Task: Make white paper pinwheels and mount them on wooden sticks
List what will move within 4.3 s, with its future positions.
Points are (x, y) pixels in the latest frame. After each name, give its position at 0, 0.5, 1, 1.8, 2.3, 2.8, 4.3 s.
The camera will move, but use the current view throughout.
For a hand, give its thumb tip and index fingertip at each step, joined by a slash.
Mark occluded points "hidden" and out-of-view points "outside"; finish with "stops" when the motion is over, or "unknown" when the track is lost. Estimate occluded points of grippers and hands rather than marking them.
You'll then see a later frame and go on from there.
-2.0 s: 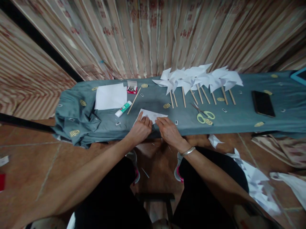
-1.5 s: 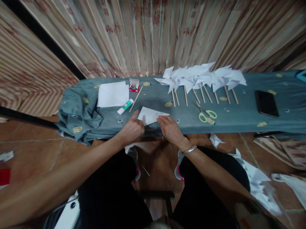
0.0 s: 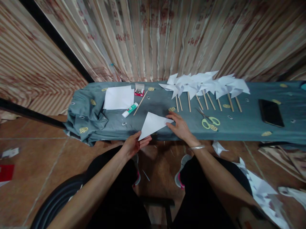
creased white paper square: (153, 124) (153, 123) (163, 118) (162, 95) (163, 91) (155, 87) (155, 92)
scissors with light green handles: (207, 120) (207, 120) (207, 120) (205, 118) (205, 120) (190, 121) (167, 123)
left hand: (142, 132)/(146, 133) (153, 137)/(152, 134) (158, 129)/(155, 127) (162, 108)/(158, 107) (168, 106)/(162, 103) (161, 101)/(158, 99) (162, 107)/(160, 107)
right hand: (167, 123)/(165, 117) (165, 122)/(164, 114) (167, 119)/(167, 118) (212, 124)/(210, 122) (206, 124)/(209, 122) (194, 126)/(191, 121) (163, 127)/(160, 124)

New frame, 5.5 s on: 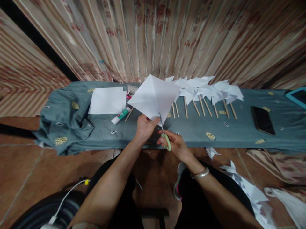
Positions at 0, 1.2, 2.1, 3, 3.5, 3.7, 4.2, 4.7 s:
creased white paper square: (155, 98) (158, 101) (157, 102) (162, 104) (162, 104) (162, 105) (161, 105) (155, 103)
scissors with light green handles: (164, 134) (164, 134) (165, 134) (165, 133) (166, 132) (166, 133) (165, 134) (182, 138)
left hand: (160, 118)/(157, 118) (158, 115)/(157, 117) (159, 116)/(157, 120) (161, 118)/(159, 122) (162, 118)/(159, 122) (162, 118)/(159, 122) (161, 118)/(159, 120) (151, 115)/(151, 113)
right hand: (158, 139)/(156, 134) (157, 138)/(156, 134) (159, 137)/(156, 134) (159, 136)/(159, 138) (158, 136)/(159, 139) (158, 136)/(159, 139) (158, 138)/(158, 138) (179, 138)/(175, 138)

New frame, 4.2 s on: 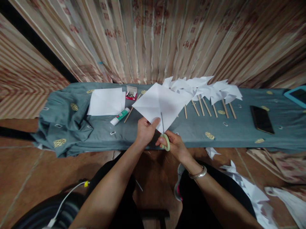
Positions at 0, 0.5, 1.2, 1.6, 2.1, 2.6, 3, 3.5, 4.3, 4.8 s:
creased white paper square: (160, 106) (154, 103) (175, 114) (169, 113) (149, 99) (153, 102) (153, 102) (152, 102) (155, 104) (158, 106)
scissors with light green handles: (164, 134) (181, 138) (200, 122) (192, 121) (173, 141) (169, 141) (170, 141) (168, 140) (169, 139) (170, 138)
left hand: (160, 119)/(158, 121) (150, 116)/(150, 114) (161, 118)/(159, 118) (160, 114)/(159, 111) (141, 104)/(139, 100) (145, 106)/(144, 101) (146, 106)/(144, 101) (144, 106)/(143, 101) (147, 108)/(145, 102) (150, 110)/(151, 107)
right hand: (157, 138)/(157, 139) (178, 138)/(174, 139) (188, 120)/(192, 119) (182, 119)/(183, 116) (169, 146)/(164, 145) (165, 147)/(160, 144) (165, 147)/(162, 146) (163, 147)/(161, 145) (162, 146)/(162, 143) (162, 145)/(162, 142)

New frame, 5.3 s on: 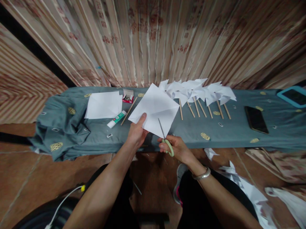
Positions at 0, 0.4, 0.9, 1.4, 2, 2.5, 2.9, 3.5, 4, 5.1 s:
creased white paper square: (155, 110) (155, 110) (155, 110) (154, 111) (155, 110) (144, 105) (159, 120) (174, 115) (152, 111) (149, 109)
scissors with light green handles: (165, 139) (165, 139) (165, 138) (164, 139) (164, 139) (167, 145) (200, 124) (194, 120) (175, 128) (164, 145)
left hand: (146, 114)/(147, 112) (147, 114)/(147, 111) (147, 114)/(147, 112) (147, 114)/(147, 111) (146, 114)/(147, 112) (136, 109)/(135, 104) (150, 118)/(150, 115) (152, 114)/(162, 116) (151, 116)/(145, 108) (148, 117)/(142, 108)
right hand: (157, 145)/(157, 144) (157, 144)/(157, 144) (157, 143)/(158, 145) (156, 143)/(158, 145) (155, 143)/(158, 146) (162, 153)/(163, 153) (187, 128)/(188, 122) (180, 123)/(184, 119) (166, 131)/(166, 129) (157, 151)/(158, 153)

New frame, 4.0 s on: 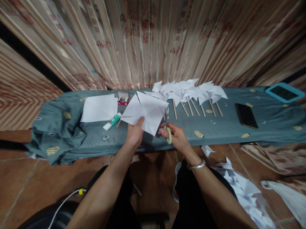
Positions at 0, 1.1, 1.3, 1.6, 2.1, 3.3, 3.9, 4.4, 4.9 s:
scissors with light green handles: (168, 128) (159, 144) (158, 144) (158, 144) (157, 144) (157, 143) stops
left hand: (145, 117)/(139, 110) (142, 118)/(137, 110) (142, 118)/(137, 110) (142, 117)/(136, 109) (140, 118)/(135, 109) (141, 119)/(136, 112) (143, 120)/(138, 113) (144, 121)/(141, 114) (145, 122)/(140, 116)
right hand: (159, 131)/(160, 129) (151, 150)/(153, 152) (151, 150)/(153, 152) (150, 150)/(153, 152) (150, 151)/(153, 152) (150, 150)/(153, 150) (150, 150)/(153, 149) stops

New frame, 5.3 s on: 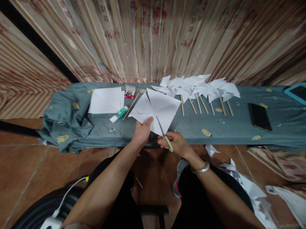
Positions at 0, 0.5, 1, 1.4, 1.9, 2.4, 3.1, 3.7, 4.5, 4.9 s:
creased white paper square: (155, 110) (156, 111) (155, 111) (144, 103) (168, 127) (181, 102) (184, 96) (159, 103) (141, 97) (141, 97)
scissors with light green handles: (164, 136) (165, 136) (165, 136) (177, 139) (195, 121) (210, 112) (213, 110) (188, 118) (164, 141) (164, 141)
left hand: (154, 117)/(149, 111) (153, 118)/(149, 111) (153, 117)/(148, 111) (142, 111)/(137, 102) (164, 130)/(161, 126) (163, 109)/(169, 109) (186, 108)/(184, 105) (151, 102)/(151, 98) (131, 101)/(134, 97) (131, 102)/(135, 97)
right hand: (156, 142)/(158, 141) (156, 142)/(158, 142) (156, 142)/(159, 143) (171, 144)/(171, 145) (184, 126)/(186, 121) (196, 111)/(199, 110) (198, 109)/(201, 108) (177, 119)/(179, 116) (156, 147)/(155, 148) (157, 147)/(155, 148)

